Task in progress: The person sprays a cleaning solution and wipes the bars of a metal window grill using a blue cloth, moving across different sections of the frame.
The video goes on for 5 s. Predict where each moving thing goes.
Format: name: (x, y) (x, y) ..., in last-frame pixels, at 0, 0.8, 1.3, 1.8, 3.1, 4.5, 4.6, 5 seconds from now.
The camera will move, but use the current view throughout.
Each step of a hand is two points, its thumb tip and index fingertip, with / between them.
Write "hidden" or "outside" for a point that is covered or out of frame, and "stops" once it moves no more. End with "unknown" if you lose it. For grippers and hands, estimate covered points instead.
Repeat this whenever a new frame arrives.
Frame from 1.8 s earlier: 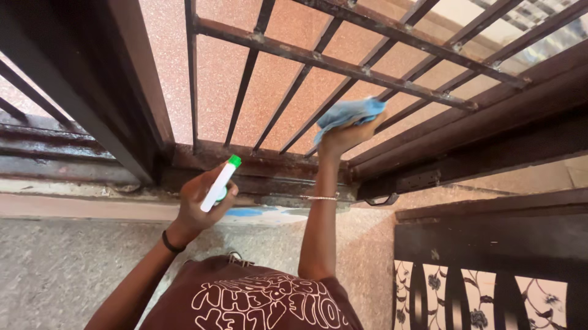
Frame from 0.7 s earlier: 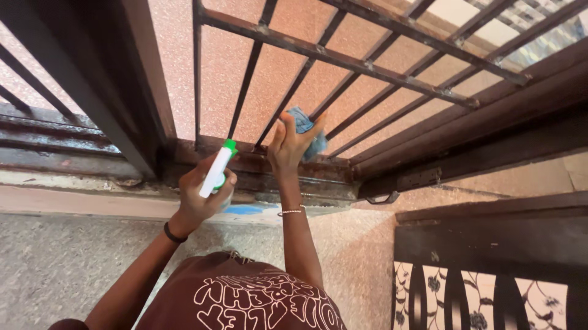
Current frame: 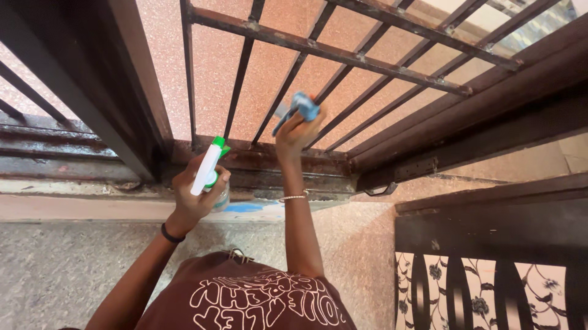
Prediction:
blue cloth: (300, 108) (283, 130) (286, 115) (295, 102) (267, 89) (229, 106) (220, 120) (226, 80)
clear spray bottle with white and green nozzle: (212, 179) (214, 183) (212, 180) (211, 180) (162, 219) (144, 217) (145, 216) (140, 222)
left hand: (225, 175)/(216, 150) (229, 182)/(221, 155) (226, 179)/(220, 151) (225, 177)/(215, 153) (178, 210)/(149, 175) (160, 208)/(140, 185) (160, 208)/(139, 184) (155, 212)/(132, 190)
right hand: (306, 110)/(317, 99) (292, 127)/(299, 113) (298, 117)/(305, 105) (265, 121)/(299, 89) (290, 99)/(302, 84) (234, 96)/(232, 91) (223, 111)/(225, 106) (232, 71)/(237, 65)

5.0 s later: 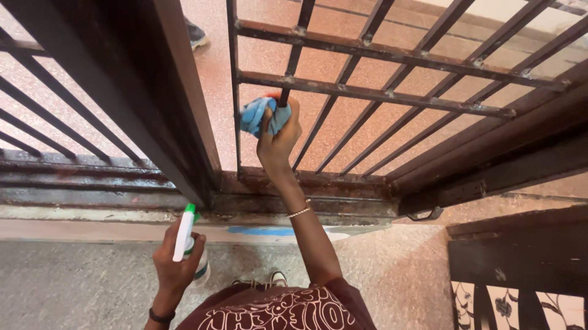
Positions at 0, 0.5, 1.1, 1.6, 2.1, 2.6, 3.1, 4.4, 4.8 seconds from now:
blue cloth: (263, 116) (255, 149) (258, 139) (251, 141) (262, 145) (273, 123) (281, 164) outside outside
clear spray bottle with white and green nozzle: (190, 247) (197, 238) (181, 258) (167, 229) (172, 240) (178, 252) (192, 253) outside outside
left hand: (203, 237)/(184, 217) (208, 229)/(192, 209) (193, 246)/(177, 229) (190, 233)/(178, 216) unknown
right hand: (267, 108)/(272, 101) (255, 141)/(259, 138) (263, 133)/(265, 125) (256, 132)/(257, 122) (267, 137)/(266, 131) (279, 114)/(279, 107) (282, 165)/(284, 144) outside/(108, 311) (160, 329)/(147, 297)

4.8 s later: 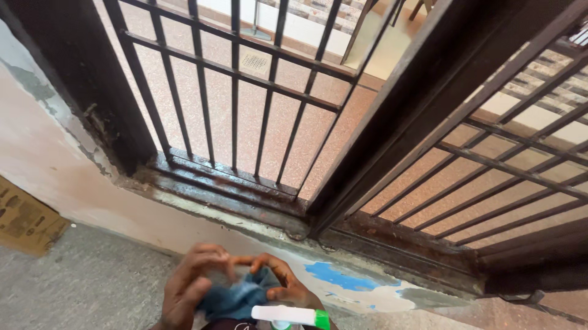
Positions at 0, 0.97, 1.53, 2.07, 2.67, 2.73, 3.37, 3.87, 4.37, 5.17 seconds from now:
blue cloth: (237, 295) (289, 94) (222, 56) (139, 53) (195, 77) (191, 74) (163, 89) (140, 79) (174, 110) (191, 91)
clear spray bottle with white and green nozzle: (288, 320) (318, 320) (373, 302) (360, 296) (351, 301) (351, 298) (343, 304) (336, 300) (335, 302) (339, 299)
left hand: (210, 289)/(232, 260) (285, 114)/(300, 105) (242, 83)/(247, 76) (130, 66)/(136, 55) (202, 89)/(202, 72) (194, 91)/(198, 72) (165, 88)/(142, 73) (147, 73)/(118, 64) (173, 109)/(152, 98) (198, 82)/(175, 70)
right hand: (269, 295)/(257, 271) (303, 315)/(284, 328) (403, 302)/(381, 302) (373, 277)/(371, 266) (359, 280)/(362, 268) (358, 281)/(362, 268) (353, 284)/(356, 271) (344, 282)/(349, 268) (343, 282)/(350, 270) (348, 281)/(355, 269)

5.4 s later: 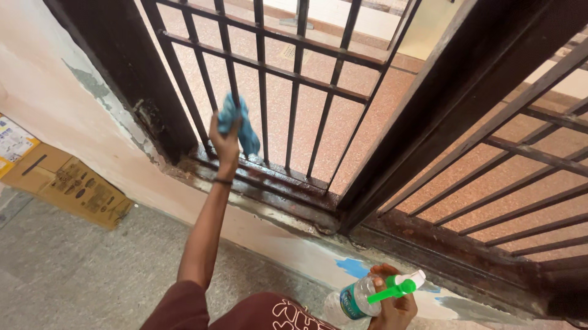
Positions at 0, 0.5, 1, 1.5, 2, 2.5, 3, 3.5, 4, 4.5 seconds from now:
blue cloth: (237, 123) (272, 103) (279, 129) (296, 132) (291, 155) (289, 131) (315, 121) (305, 146) (346, 137) (322, 107)
clear spray bottle with white and green nozzle: (366, 297) (368, 301) (377, 302) (396, 297) (381, 298) (377, 293) (372, 291) (376, 288) (372, 289) (368, 287)
left hand: (239, 116)/(229, 108) (269, 100)/(259, 92) (277, 128)/(265, 109) (306, 136)/(294, 116) (293, 155)/(289, 150) (290, 134)/(288, 128) (319, 135)/(313, 118) (320, 153)/(312, 145) (355, 156)/(350, 140) (322, 120)/(325, 110)
right hand: (375, 280)/(385, 269) (375, 283)/(386, 271) (379, 284)/(387, 274) (402, 295)/(384, 275) (373, 283)/(381, 272) (376, 280)/(384, 270) (369, 280)/(377, 269) (371, 276)/(381, 264) (369, 277)/(378, 265) (364, 274)/(371, 263)

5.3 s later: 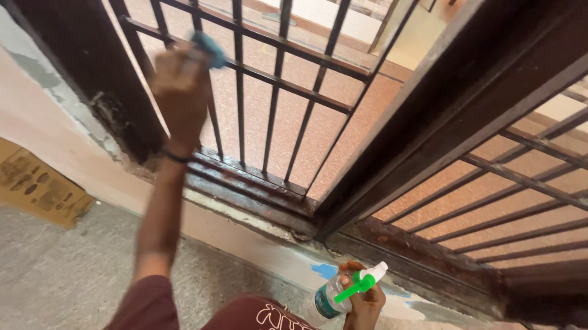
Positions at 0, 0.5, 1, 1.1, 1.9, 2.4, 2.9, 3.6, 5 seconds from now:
blue cloth: (207, 50) (226, 59) (250, 68) (210, 49) (187, 37) (179, 73) (198, 76) (183, 74) (192, 77)
clear spray bottle with white and green nozzle: (344, 293) (341, 298) (333, 294) (331, 295) (337, 296) (340, 303) (323, 290) (341, 301) (269, 224)
left hand: (201, 62)/(205, 55) (229, 58)/(229, 57) (247, 70)/(243, 69) (207, 51)/(206, 50) (193, 43)/(189, 37) (177, 76)/(174, 60) (202, 68)/(195, 60) (168, 55)/(183, 55) (182, 62)/(194, 60)
right hand: (342, 278)/(350, 264) (339, 285)/(348, 271) (339, 279)/(348, 267) (338, 279)/(347, 266) (337, 281)/(347, 269) (344, 288)/(353, 276) (326, 275)/(334, 263) (338, 287)/(342, 276) (258, 218)/(268, 213)

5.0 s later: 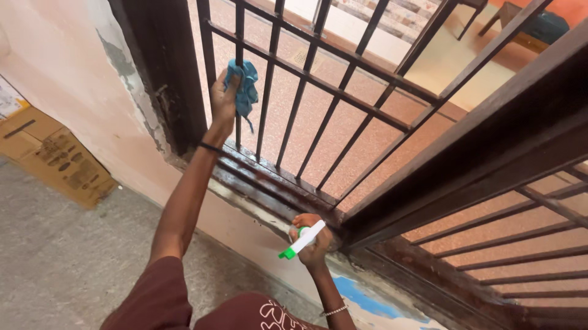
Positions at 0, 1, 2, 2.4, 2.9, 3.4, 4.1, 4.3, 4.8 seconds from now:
blue cloth: (243, 87) (251, 84) (276, 96) (282, 94) (283, 93) (277, 97) (287, 85) (285, 88) (276, 140)
clear spray bottle with white and green nozzle: (301, 237) (311, 219) (319, 230) (319, 225) (318, 229) (314, 232) (317, 229) (318, 231) (322, 225)
left hand: (237, 73)/(246, 72) (250, 76)/(253, 68) (263, 60)/(274, 79) (279, 92)/(278, 83) (278, 68)/(285, 67) (269, 85)/(274, 88) (281, 64)/(288, 63) (275, 62)/(292, 66) (273, 127)/(278, 133)
right hand: (291, 230)/(301, 226) (310, 208)/(313, 203) (311, 219)/(318, 214) (314, 216)/(319, 209) (314, 219)/(319, 214) (306, 223)/(315, 218) (309, 220)/(317, 215) (308, 222)/(317, 216) (315, 217)/(322, 212)

